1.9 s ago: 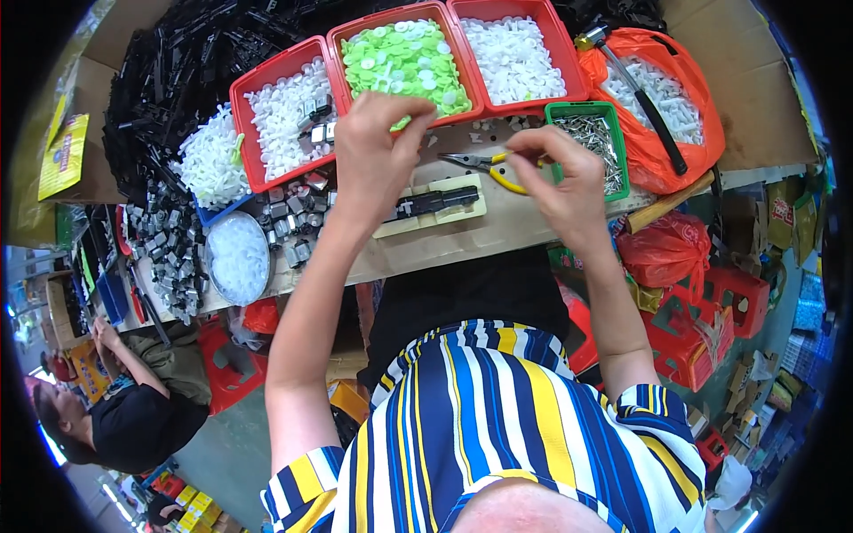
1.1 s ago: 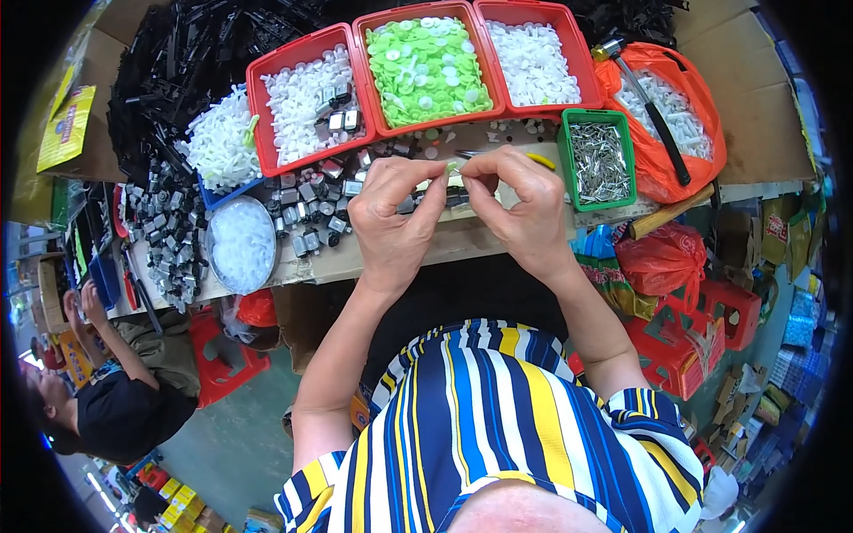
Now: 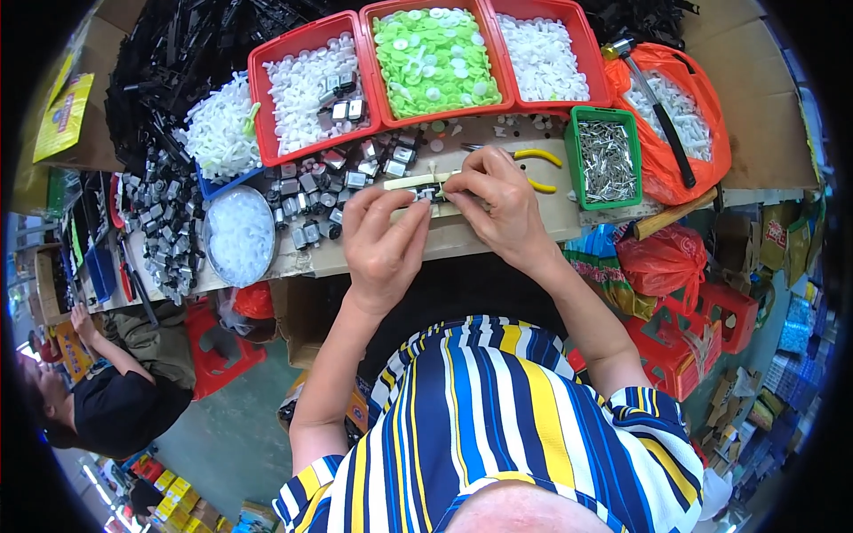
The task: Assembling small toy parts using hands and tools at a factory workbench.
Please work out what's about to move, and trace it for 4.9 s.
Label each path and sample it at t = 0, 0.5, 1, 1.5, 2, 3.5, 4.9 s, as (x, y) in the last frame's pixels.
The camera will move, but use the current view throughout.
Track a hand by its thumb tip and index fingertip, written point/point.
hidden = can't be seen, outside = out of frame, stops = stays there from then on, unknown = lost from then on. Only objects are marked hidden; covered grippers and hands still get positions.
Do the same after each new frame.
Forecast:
small white gear: hidden hidden hidden hidden hidden (505, 190) (463, 205)
small metal axle pin: hidden hidden hidden hidden hidden (516, 187) (465, 209)
left hand: (421, 214)/(425, 201) (428, 229)/(436, 206) (436, 218)/(440, 204) (427, 113)/(426, 100) (432, 93)/(429, 91) (482, 189)/(498, 185) (467, 221)/(459, 199)
right hand: (456, 193)/(458, 186) (451, 198)/(454, 193) (453, 204)/(449, 192) (608, 156)/(611, 149) (599, 151)/(604, 151) (524, 198)/(522, 181) (478, 214)/(476, 203)

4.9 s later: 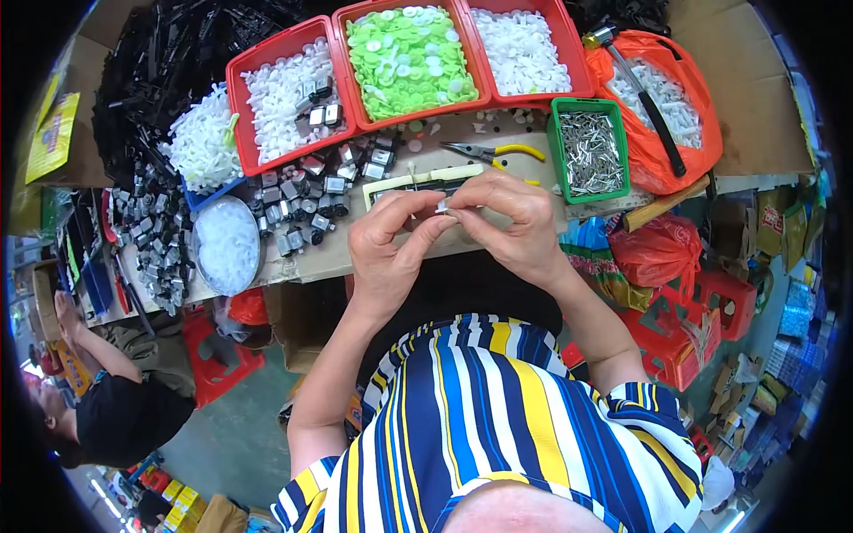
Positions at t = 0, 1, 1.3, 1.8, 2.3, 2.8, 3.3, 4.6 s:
small white gear: (443, 205) (417, 193) (413, 194) stops
small metal axle pin: (445, 209) (416, 181) (412, 182) hidden hidden hidden hidden hidden
left hand: (447, 221)/(438, 198) (424, 225)/(427, 202) (421, 228)/(424, 201) (420, 225)/(421, 199) (380, 83)/(366, 75) (395, 68)/(389, 60) (300, 118)/(293, 117) (235, 271)/(238, 272)
right hand: (458, 213)/(456, 202) (441, 196)/(432, 180) (440, 207)/(428, 188) (669, 108)/(660, 93) (677, 111)/(676, 101) (670, 109)/(673, 101) (683, 101)/(685, 99) (615, 97)/(614, 80)

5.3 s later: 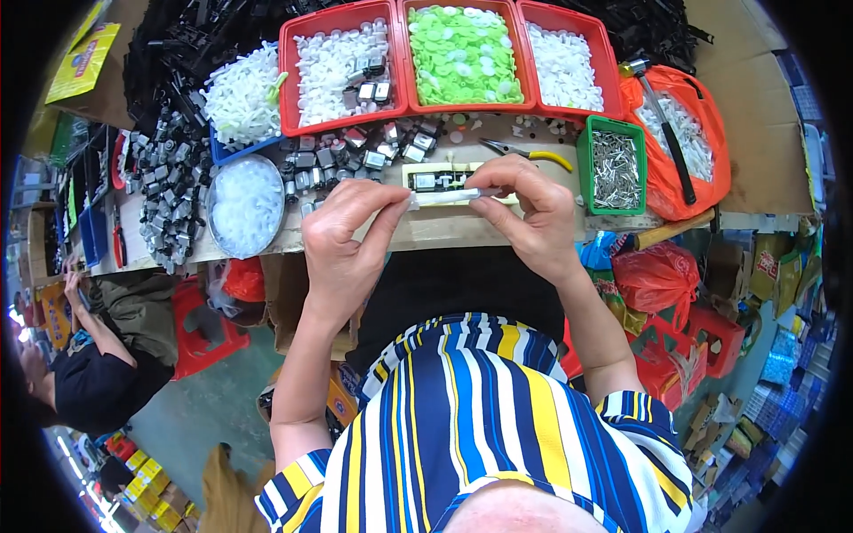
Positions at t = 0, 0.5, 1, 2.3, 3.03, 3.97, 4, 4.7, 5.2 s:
small mallet with black handle: (665, 127) (665, 127) (665, 127) (665, 127) (665, 127) (665, 127) (665, 127) (665, 127) (655, 110)
black plastic toy cover half: hidden hidden hidden hidden (514, 38) (463, 178) (462, 180) (473, 182) (466, 180)
long white plastic rod: (450, 196) (473, 192) (493, 179) (488, 177) (488, 177) hidden hidden hidden hidden
small translucent plastic cap: (412, 201) (448, 188) (463, 177) hidden (428, 179) hidden hidden hidden hidden
left hand: (397, 203)/(397, 193) (435, 197)/(440, 187) (452, 189)/(455, 165) (466, 191)/(467, 178) (424, 137)/(423, 107) (405, 159)/(404, 148) (401, 160)/(398, 149) (450, 204)/(459, 179) (446, 203)/(461, 177)
right hand: (475, 205)/(471, 185) (491, 216)/(490, 192) (517, 196)/(523, 171) (537, 56)/(525, 37) (499, 54)/(499, 22) (490, 192)/(493, 163) (489, 193)/(492, 165) (493, 187)/(497, 160) (652, 101)/(659, 101)

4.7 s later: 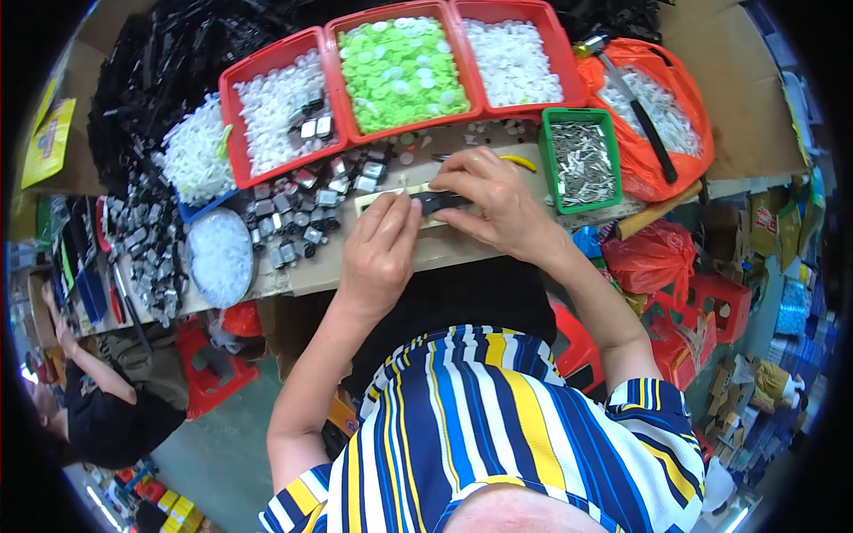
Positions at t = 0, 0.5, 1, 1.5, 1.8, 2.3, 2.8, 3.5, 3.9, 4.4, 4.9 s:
small mallet with black handle: (636, 104) (619, 86) (546, 174) (516, 218) (517, 210) (461, 198) (494, 211) (533, 221) (587, 149) (632, 122) (632, 122)
yellow-handled pliers: (504, 160) (504, 160) (504, 160) (504, 160) (504, 160) (504, 160) (504, 160) (504, 160) (504, 160) (504, 160) (485, 158)
black plastic toy cover half: (429, 203) (422, 202) (422, 202) (422, 202) (422, 202) (422, 202) (422, 202) (422, 202) (422, 202) (424, 201) (371, 216)
left hand: (410, 228)/(413, 203) (406, 228)/(415, 200) (407, 227)/(416, 199) (410, 227)/(416, 198) (413, 230)/(418, 199) (430, 253)/(431, 218) (390, 245)/(392, 224) (416, 228)/(419, 205) (413, 227)/(417, 207) (410, 216)/(416, 182) (398, 234)/(379, 196)
right hand: (449, 205)/(448, 176) (614, 78)/(622, 75) (545, 178)/(542, 157) (512, 218)/(495, 179) (509, 211)/(491, 173) (455, 204)/(416, 175) (474, 213)/(450, 182) (521, 218)/(514, 186) (573, 150)/(572, 128) (572, 134)/(573, 121) (505, 172)/(502, 163)

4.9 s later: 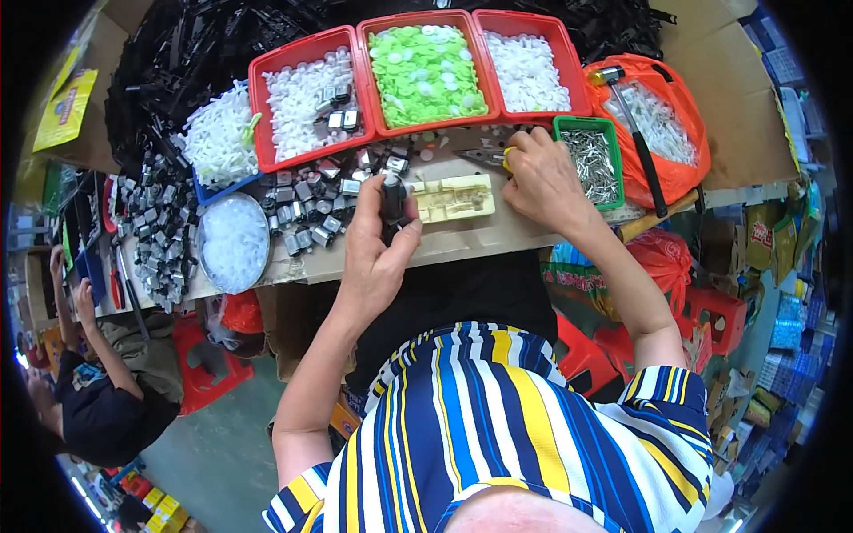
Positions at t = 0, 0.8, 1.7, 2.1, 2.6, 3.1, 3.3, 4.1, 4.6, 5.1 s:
yellow-handled pliers: (504, 159) (503, 197) (493, 238) (501, 173) (489, 162) stops
black plastic toy housing half: (391, 213) (425, 221) (420, 283) hidden hidden hidden hidden hidden hidden hidden
black plastic toy cover half: (395, 205) (428, 215) (425, 276) hidden hidden hidden hidden hidden hidden hidden
black plastic toy housing half: hidden hidden hidden hidden hidden hidden hidden (427, 147) (436, 200) (432, 201)
left hand: (421, 223)/(403, 187) (447, 218)/(446, 202) (430, 259)/(450, 284) (352, 319)/(345, 309) (255, 45)/(244, 26) (282, 12)/(288, 4) (268, 15)/outside (385, 156)/(398, 134) (424, 232)/(436, 205) (387, 245)/(395, 223)
right hand: (518, 175)/(516, 167) (516, 223)/(502, 209) (511, 251)/(506, 241) (513, 192)/(508, 176) (503, 194)/(501, 162) (502, 198)/(499, 164) (502, 197)/(499, 165) (472, 177)/(458, 147) (480, 210)/(468, 198) (479, 214)/(466, 201)

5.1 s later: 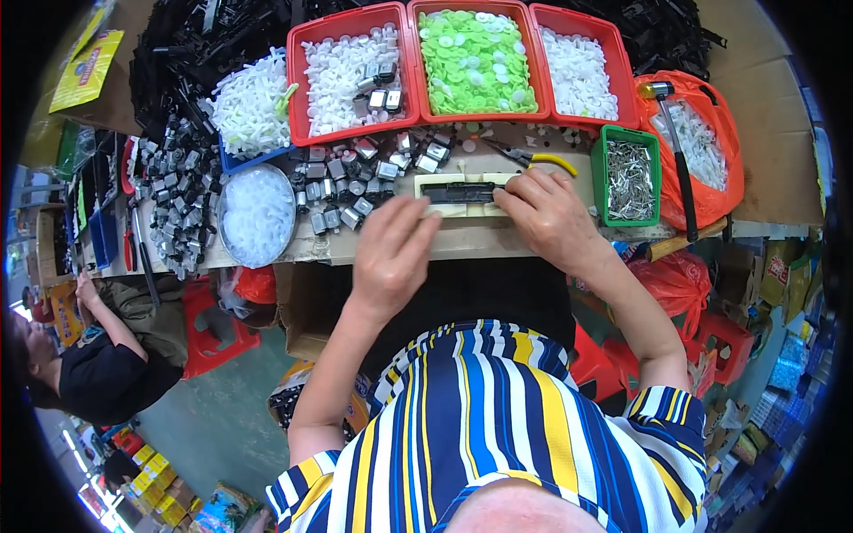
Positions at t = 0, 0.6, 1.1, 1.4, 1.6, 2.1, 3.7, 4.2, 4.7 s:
small silver toy motor: hidden hidden hidden hidden hidden (348, 206) (432, 182) hidden hidden
left hand: (418, 233)/(430, 212) (355, 237)/(351, 220) (356, 232)/(353, 214) (356, 231)/(352, 212) (351, 229)/(351, 213) (349, 233)/(349, 210) (420, 203)/(430, 183) (422, 204)/(441, 182) (427, 205)/(444, 181)
right hand: (516, 213)/(505, 198) (377, 218)/(372, 205) (392, 226)/(384, 211) (389, 215)/(387, 208) (387, 232)/(390, 217) (386, 215)/(393, 208) unknown

